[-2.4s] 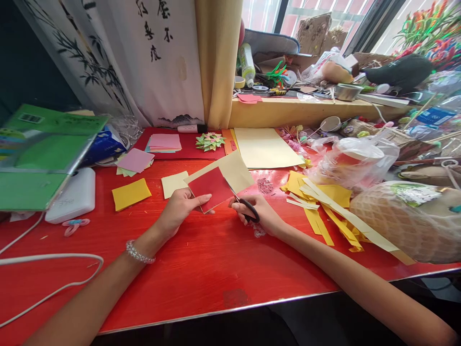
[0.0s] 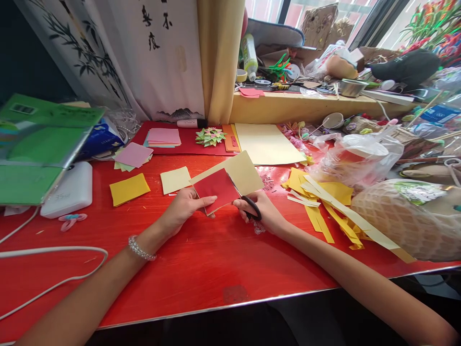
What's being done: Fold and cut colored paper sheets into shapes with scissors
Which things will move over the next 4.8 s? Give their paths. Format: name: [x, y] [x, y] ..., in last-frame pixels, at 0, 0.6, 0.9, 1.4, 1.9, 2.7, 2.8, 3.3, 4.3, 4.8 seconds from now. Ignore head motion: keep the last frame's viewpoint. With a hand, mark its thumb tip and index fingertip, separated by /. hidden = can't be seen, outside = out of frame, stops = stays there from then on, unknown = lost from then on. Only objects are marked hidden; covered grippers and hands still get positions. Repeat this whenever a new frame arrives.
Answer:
black-handled scissors: [244, 200] [244, 199] [245, 199] [245, 199] [244, 198] [245, 198] [245, 195] [250, 193] [259, 184] [243, 202]
red paper square: [216, 190] [217, 193] [218, 193] [220, 196] [220, 197] [224, 202] [226, 204] [220, 210] [207, 182] [201, 178]
cream paper sheet: [228, 164] [225, 168] [226, 168] [216, 177] [216, 177] [220, 183] [222, 184] [228, 190] [225, 171] [220, 164]
cream paper offcut: hidden hidden hidden [248, 180] [248, 180] [253, 184] [239, 188] stops
left hand: [219, 198]/[215, 213] [220, 199]/[219, 213] [221, 200]/[219, 212] [223, 202]/[221, 217] [222, 205]/[222, 221] [227, 209]/[223, 219] [227, 211]/[225, 217] [220, 213]/[221, 215] [214, 189]/[214, 194] [209, 184]/[209, 184]
right hand: [232, 201]/[245, 218] [234, 199]/[244, 216] [234, 200]/[244, 215] [234, 197]/[245, 217] [234, 199]/[247, 215] [234, 198]/[248, 207] [236, 196]/[248, 209] [235, 207]/[239, 195] [244, 190]/[241, 188] [232, 209]/[229, 208]

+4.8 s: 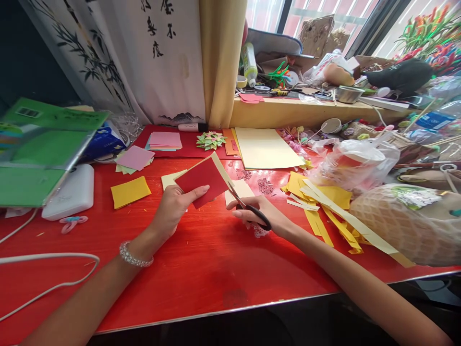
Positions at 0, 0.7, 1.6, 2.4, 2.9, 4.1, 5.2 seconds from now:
black-handled scissors: [243, 206] [242, 207] [241, 207] [241, 207] [242, 207] [243, 205] [293, 175]
red paper square: [202, 182] [204, 184] [207, 188] [212, 193] [214, 196] [218, 203] [213, 193]
cream paper sheet: [220, 168] [223, 171] [224, 173] [209, 176] [210, 178] [211, 185] hidden
short cream paper strip: hidden hidden [228, 177] [230, 182] [232, 187] [237, 190] [285, 163]
left hand: [210, 187]/[210, 188] [212, 190]/[211, 191] [214, 194]/[215, 193] [219, 199]/[216, 207] [221, 201]/[222, 210] [227, 206]/[226, 215] [218, 197]/[221, 199]
right hand: [232, 213]/[229, 212] [230, 213]/[234, 218] [230, 212]/[236, 220] [230, 210]/[229, 192] [231, 209]/[234, 182] [232, 205]/[241, 181] [303, 158]/[290, 170]

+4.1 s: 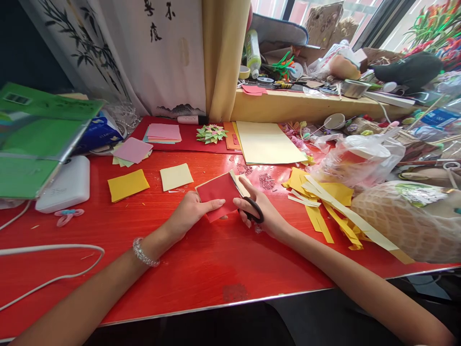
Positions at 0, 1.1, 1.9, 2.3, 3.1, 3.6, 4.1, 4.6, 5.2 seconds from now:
black-handled scissors: [244, 200] [295, 171] [241, 199] [241, 199] [241, 198] [240, 198] [240, 198] [264, 172] [266, 185]
red paper square: [218, 197] [213, 187] [205, 179] [208, 182] [207, 182] [208, 182] [208, 183] [202, 179] [216, 191]
cream paper sheet: [212, 179] hidden [194, 165] [198, 167] [198, 167] [199, 168] [199, 167] [192, 165] [205, 176]
short cream paper strip: [238, 185] [288, 157] [278, 170] stops
left hand: [228, 201]/[227, 210] [219, 192]/[221, 194] [212, 184]/[215, 192] [215, 187]/[218, 193] [216, 187]/[218, 191] [215, 186]/[218, 193] [217, 186]/[221, 194] [210, 183]/[213, 187] [221, 194]/[222, 197]
right hand: [234, 200]/[242, 176] [307, 152]/[293, 165] [234, 205]/[226, 207] [234, 203]/[226, 206] [233, 203]/[227, 207] [233, 203]/[225, 205] [234, 202]/[231, 209] [258, 181]/[262, 168] [266, 181]/[271, 180]

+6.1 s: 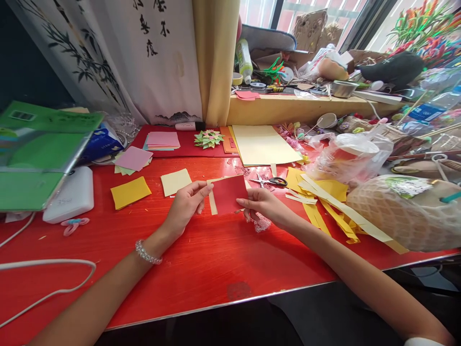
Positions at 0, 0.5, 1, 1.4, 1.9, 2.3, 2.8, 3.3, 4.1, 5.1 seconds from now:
red paper square: [230, 194] [231, 194] [231, 193] [230, 194] [231, 194] [232, 196] [223, 201] [209, 236] stops
cream paper sheet: [214, 198] [211, 190] [215, 197] [216, 201] [217, 205] [218, 205] [204, 172] [179, 182] [177, 181] hidden
stack of cream paper squares: [176, 182] [176, 182] [176, 182] [176, 182] [176, 182] [176, 182] [176, 182] [176, 182] [174, 187] [172, 168]
left hand: [214, 188]/[214, 191] [208, 184]/[207, 187] [216, 191]/[221, 189] [215, 191]/[211, 178] [218, 191]/[220, 192] [219, 193]/[222, 194] [193, 175]/[192, 177] [169, 183]/[164, 176] [174, 188]/[166, 176] [166, 172]/[160, 149]
right hand: [235, 201]/[241, 206] [240, 192]/[246, 197] [244, 188]/[245, 190] [242, 187]/[246, 194] [243, 187]/[246, 193] [241, 189]/[243, 196] [240, 191]/[240, 196] [235, 203]/[229, 203] [187, 188]/[189, 182] [183, 172]/[183, 170]

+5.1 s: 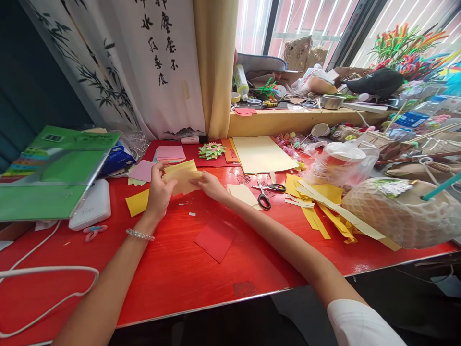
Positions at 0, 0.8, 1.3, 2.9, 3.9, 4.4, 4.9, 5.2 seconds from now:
stack of cream paper squares: [182, 178] [187, 179] [187, 181] [185, 184] [188, 180] [189, 178] [194, 178] hidden
stack of yellow paper squares: [138, 202] [138, 202] [138, 202] [150, 189] [159, 186] [159, 184] [177, 184] [182, 182]
left hand: [176, 182]/[171, 162] [184, 189]/[186, 169] [186, 182]/[183, 166] [151, 191]/[148, 179] [164, 184]/[159, 167] [162, 183]/[160, 172] [179, 178]/[173, 172] [185, 185]/[168, 164]
right hand: [190, 182]/[190, 180] [191, 181]/[193, 171] [192, 181]/[191, 174] [195, 180]/[194, 184] [198, 180]/[198, 181] [200, 181]/[203, 182] [196, 183]/[195, 185] [194, 176]/[196, 184]

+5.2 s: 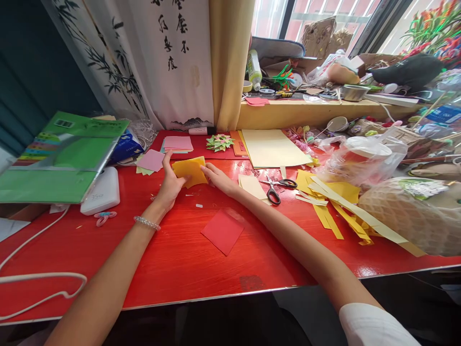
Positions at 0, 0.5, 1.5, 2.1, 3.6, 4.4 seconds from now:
stack of yellow paper squares: [190, 172] [193, 172] [197, 171] [195, 173] [197, 170] [217, 168]
left hand: [192, 176]/[176, 153] [191, 178]/[183, 153] [190, 178]/[198, 160] [193, 179]/[188, 160] [184, 161]/[190, 162] [211, 177]/[204, 162]
right hand: [202, 167]/[203, 175] [200, 173]/[200, 162] [203, 181]/[200, 165] [202, 174]/[201, 171] [200, 173]/[197, 169] [202, 174]/[194, 175]

